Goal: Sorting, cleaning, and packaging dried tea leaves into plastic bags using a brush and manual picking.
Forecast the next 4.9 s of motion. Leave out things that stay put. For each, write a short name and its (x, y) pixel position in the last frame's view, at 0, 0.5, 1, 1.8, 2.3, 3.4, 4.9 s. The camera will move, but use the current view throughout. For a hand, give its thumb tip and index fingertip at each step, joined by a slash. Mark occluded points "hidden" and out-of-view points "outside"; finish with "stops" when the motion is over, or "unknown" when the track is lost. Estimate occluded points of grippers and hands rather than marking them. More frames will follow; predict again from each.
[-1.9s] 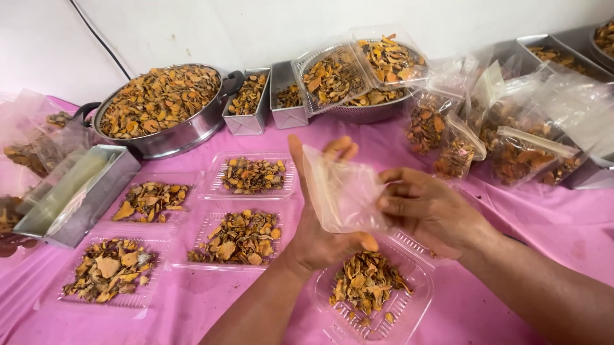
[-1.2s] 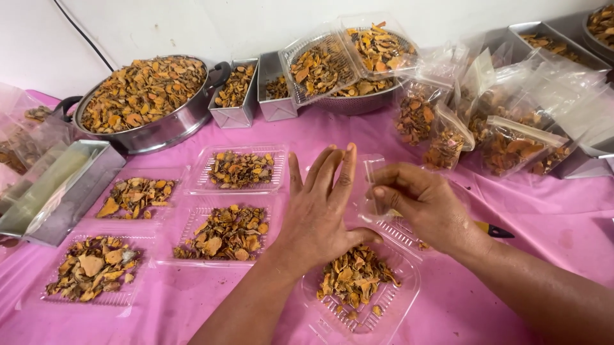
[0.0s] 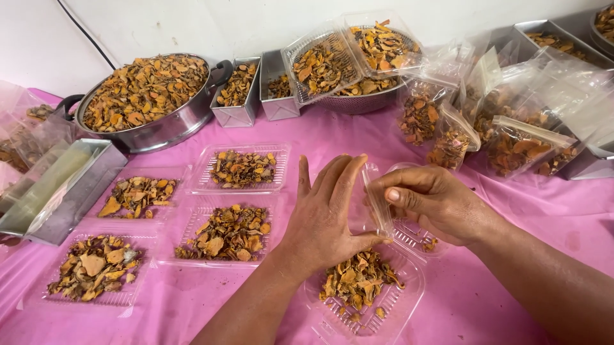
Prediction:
small clear zip bag: (369, 201) (368, 207) (366, 163) (381, 204) (370, 210) (329, 196) (349, 203)
clear plastic clamshell container: (388, 247) (388, 247) (388, 247) (388, 247) (388, 247) (387, 230) (409, 228)
left hand: (382, 237)/(363, 155) (386, 242)/(373, 164) (400, 228)/(362, 169) (388, 241)/(376, 166) (365, 231)/(364, 171) (340, 233)/(319, 164) (339, 230)/(341, 176)
right hand: (388, 189)/(369, 186) (379, 216)/(372, 201) (405, 179)/(405, 185) (384, 208)/(370, 198) (388, 190)/(371, 186) (382, 260)/(368, 264) (401, 239)/(394, 230)

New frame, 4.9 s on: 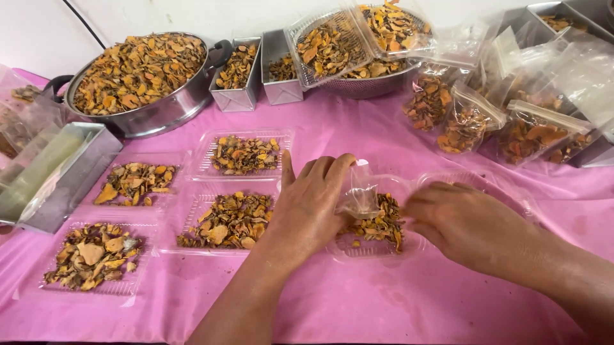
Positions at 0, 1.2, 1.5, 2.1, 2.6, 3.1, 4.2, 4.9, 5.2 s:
small clear zip bag: (357, 190) (340, 193) (338, 194) (354, 197) (353, 178) (335, 173) (354, 187) (357, 184) (357, 177)
clear plastic clamshell container: (422, 216) (409, 220) stops
left hand: (346, 218)/(350, 162) (325, 216)/(336, 163) (323, 216)/(333, 164) (350, 227)/(353, 170) (375, 210)/(349, 145) (360, 200)/(329, 114) (344, 214)/(352, 156) (354, 213)/(354, 155) (364, 206)/(351, 148)
right hand: (411, 227)/(403, 217) (383, 228)/(373, 218) (381, 228)/(368, 222) (375, 202)/(361, 194) (361, 165)/(357, 165) (379, 207)/(362, 194) (372, 182)/(365, 175) (370, 168)/(361, 165) (379, 173)/(367, 154)

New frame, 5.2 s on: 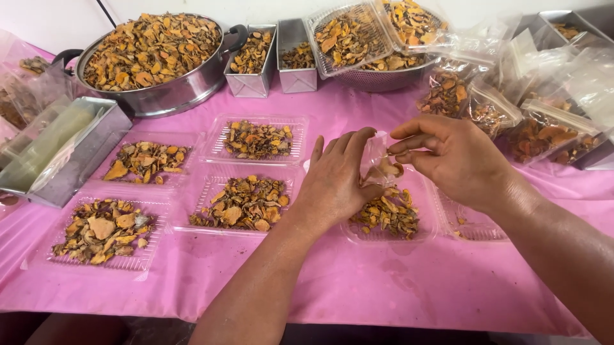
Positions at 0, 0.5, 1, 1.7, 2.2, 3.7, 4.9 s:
small clear zip bag: (377, 163) (381, 161) (385, 177) (393, 162) (388, 154) (360, 163) (380, 156)
left hand: (382, 192)/(373, 134) (404, 188)/(376, 121) (405, 209)/(401, 138) (396, 198)/(386, 124) (395, 194)/(380, 122) (355, 187)/(357, 124) (390, 187)/(376, 127)
right hand: (402, 159)/(390, 140) (419, 129)/(402, 128) (417, 212)/(415, 194) (386, 170)/(365, 179) (386, 173)/(375, 170) (401, 230)/(390, 215) (403, 153)/(393, 137)

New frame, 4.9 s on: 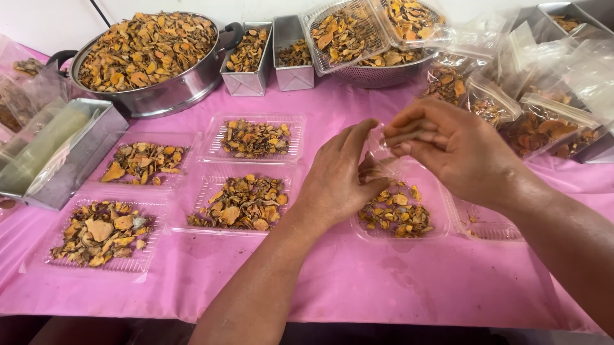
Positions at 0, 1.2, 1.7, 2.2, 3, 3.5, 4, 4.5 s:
small clear zip bag: (378, 153) (367, 139) (368, 144) (363, 144) (375, 160) (372, 159) (366, 155) (367, 130)
left hand: (389, 185)/(374, 124) (389, 164)/(346, 91) (377, 173)/(357, 103) (371, 176)/(351, 106) (377, 188)/(376, 126) (379, 179)/(370, 115) (390, 177)/(360, 95) (391, 157)/(357, 93)
right hand: (402, 150)/(391, 134) (399, 158)/(383, 131) (401, 166)/(393, 159) (382, 200)/(356, 199) (384, 165)/(388, 133) (390, 153)/(370, 145) (387, 169)/(381, 157) (403, 133)/(394, 129)

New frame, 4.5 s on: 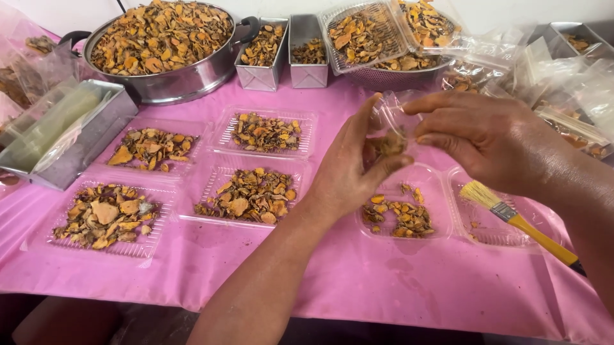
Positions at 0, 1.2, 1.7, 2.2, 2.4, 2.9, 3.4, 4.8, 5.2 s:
small clear zip bag: (387, 132) (384, 161) (385, 161) (402, 167) (403, 144) (399, 153) (380, 153) (382, 159) (384, 158)
left hand: (408, 161)/(378, 95) (377, 137)/(385, 130) (379, 139)/(388, 133) (396, 153)/(403, 137) (425, 205)/(394, 106) (417, 207)/(389, 118) (372, 188)/(371, 122) (377, 185)/(375, 130) (381, 186)/(379, 132)
right hand: (423, 137)/(414, 132) (406, 174)/(385, 177) (408, 176)/(392, 173) (407, 184)/(376, 182) (399, 168)/(383, 178) (396, 176)/(373, 180) (431, 185)/(415, 163) (402, 152)/(389, 134) (417, 158)/(400, 145)

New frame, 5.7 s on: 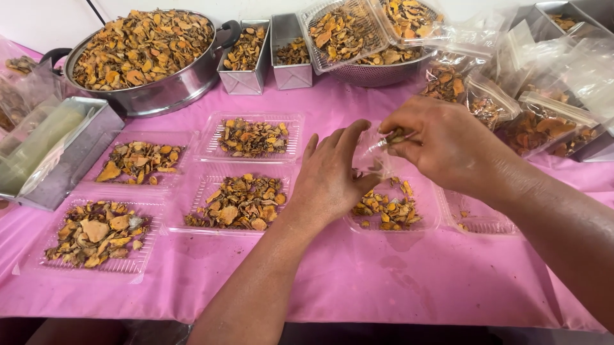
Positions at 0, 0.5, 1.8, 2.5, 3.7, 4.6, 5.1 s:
small clear zip bag: (371, 155) (347, 126) (359, 135) (366, 145) (367, 136) (380, 138) (371, 133)
left hand: (376, 182)/(366, 127) (379, 149)/(340, 91) (379, 166)/(345, 97) (367, 179)/(357, 113) (390, 161)/(353, 101) (382, 147)/(358, 108) (346, 121)/(343, 114)
right hand: (391, 148)/(381, 136) (431, 89)/(416, 80) (411, 227)/(371, 212) (407, 163)/(398, 159) (400, 120)/(390, 109) (395, 166)/(375, 146) (401, 221)/(387, 189)

